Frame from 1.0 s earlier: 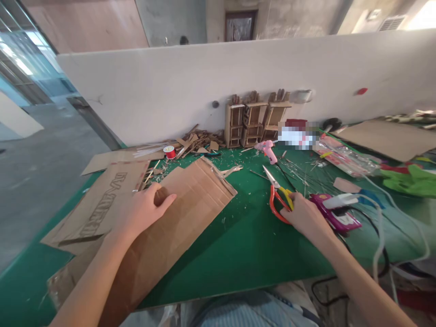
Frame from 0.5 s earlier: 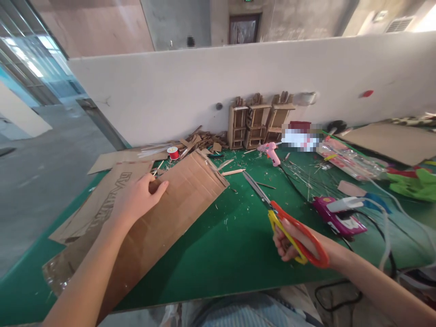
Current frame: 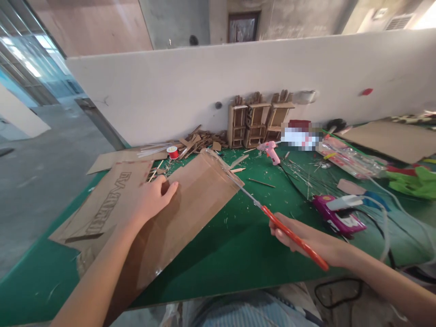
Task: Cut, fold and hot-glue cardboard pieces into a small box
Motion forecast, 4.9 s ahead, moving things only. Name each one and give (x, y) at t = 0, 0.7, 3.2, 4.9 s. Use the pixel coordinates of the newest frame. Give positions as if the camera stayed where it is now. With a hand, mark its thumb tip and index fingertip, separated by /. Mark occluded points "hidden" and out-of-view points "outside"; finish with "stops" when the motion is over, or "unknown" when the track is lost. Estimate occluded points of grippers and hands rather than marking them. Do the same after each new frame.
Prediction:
scissors with orange and yellow handles: (276, 221) (276, 215) (269, 217) (267, 224)
long plain cardboard sheet: (167, 227) (172, 228) (164, 240) (164, 240)
right hand: (272, 229)/(275, 236) (272, 227)/(281, 235) (261, 226)/(281, 233) (256, 233)/(275, 238)

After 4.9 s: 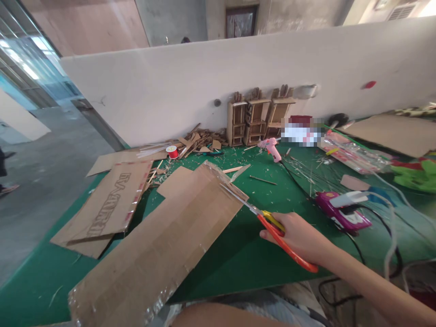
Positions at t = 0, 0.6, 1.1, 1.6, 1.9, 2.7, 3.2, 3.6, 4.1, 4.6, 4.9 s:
scissors with orange and yellow handles: (269, 223) (269, 222) (272, 222) (279, 213) (277, 207) (275, 208) (271, 201) (272, 195) (266, 197) stops
long plain cardboard sheet: (162, 245) (162, 245) (162, 245) (178, 234) (178, 229) (177, 227) (178, 224) (180, 222) (180, 225) (179, 231) (181, 232)
right hand: (258, 232)/(278, 237) (257, 230)/(276, 236) (261, 230)/(280, 236) (273, 220)/(279, 232) (262, 209)/(282, 223) (267, 218)/(270, 225) (257, 207)/(277, 216) (264, 200)/(272, 214) (253, 199)/(271, 218) (252, 197)/(261, 219) (250, 202)/(273, 212)

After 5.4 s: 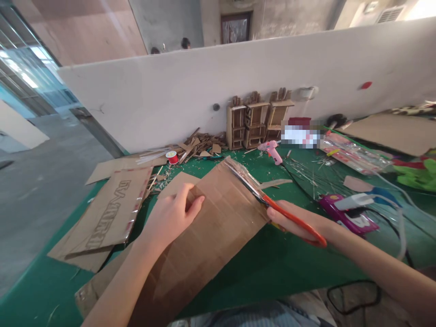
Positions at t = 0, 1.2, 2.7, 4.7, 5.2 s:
scissors with orange and yellow handles: (272, 205) (264, 210) (261, 185) (274, 171) (266, 175)
long plain cardboard sheet: (189, 247) (183, 248) hidden (136, 225) (140, 223)
right hand: (263, 210)/(278, 225) (262, 222)/(258, 225) (251, 188)/(268, 197) (266, 176)/(268, 183) (258, 182)/(260, 184)

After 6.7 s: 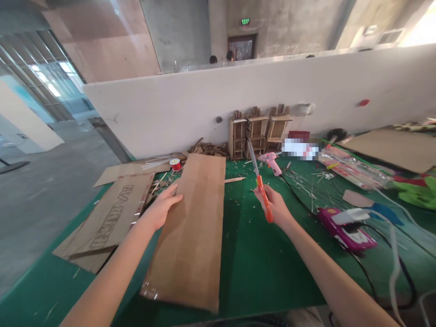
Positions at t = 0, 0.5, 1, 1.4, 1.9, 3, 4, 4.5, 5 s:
scissors with orange and yellow handles: (261, 184) (274, 184) (260, 180) (254, 174) (257, 203) (256, 217) (249, 211) stops
long plain cardboard sheet: (192, 227) (196, 219) (183, 211) (180, 238) (163, 183) (172, 216) (187, 223) stops
left hand: (188, 197)/(186, 186) (186, 197)/(186, 191) (175, 191)/(175, 182) (178, 199)/(179, 189) (145, 165)/(144, 157) (159, 188)/(157, 186) (170, 208)/(169, 203) (172, 208)/(171, 196) (171, 206)/(170, 199)
right hand: (255, 189)/(257, 196) (257, 185)/(259, 192) (250, 191)/(259, 191) (247, 183)/(258, 185) (252, 215)/(255, 213) (253, 228)/(258, 224) (249, 221)/(250, 226) stops

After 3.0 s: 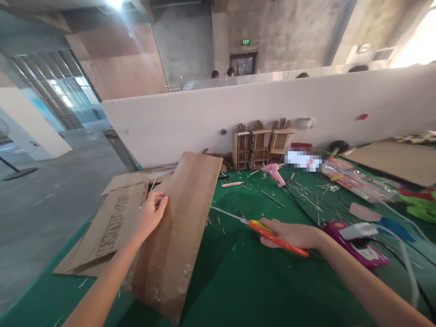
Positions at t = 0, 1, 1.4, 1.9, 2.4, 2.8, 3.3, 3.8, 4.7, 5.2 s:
scissors with orange and yellow handles: (262, 230) (255, 224) (256, 222) (255, 223) (256, 225) (256, 228) (259, 231) (276, 223) (262, 214) (264, 217)
long plain cardboard sheet: (178, 227) (191, 234) (192, 233) (192, 232) (191, 235) (191, 235) (184, 231) (189, 265) (194, 259) (194, 259)
thin wooden stick: hidden (167, 206) (167, 206) (167, 206) (167, 206) (167, 206) (167, 206) (167, 206) (216, 202) (210, 200)
left hand: (167, 198)/(165, 196) (176, 219)/(175, 214) (179, 218)/(178, 207) (178, 216)/(177, 209) (176, 217)/(176, 211) (177, 217)/(175, 210) (171, 217)/(169, 210) (181, 233)/(182, 228) (208, 211)/(208, 214) (202, 211)/(202, 213)
right hand: (260, 241)/(265, 236) (256, 233)/(257, 239) stops

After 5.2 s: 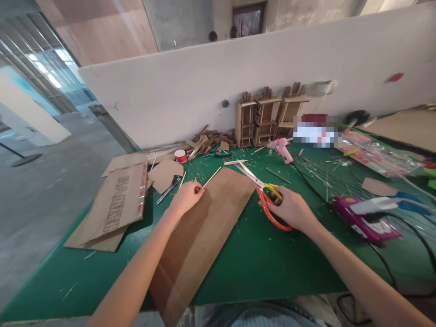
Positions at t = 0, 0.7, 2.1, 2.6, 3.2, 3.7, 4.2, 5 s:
thin wooden stick: (211, 178) (210, 177) (199, 176) stops
bunch of pencils and sticks: hidden hidden hidden (147, 175) (151, 167) (113, 127) (154, 162) (157, 205)
left hand: (204, 190)/(204, 192) (201, 190)/(205, 190) (171, 181)/(166, 176) unknown
right hand: (262, 202)/(274, 201) (261, 202)/(271, 198) (264, 204)/(269, 193) stops

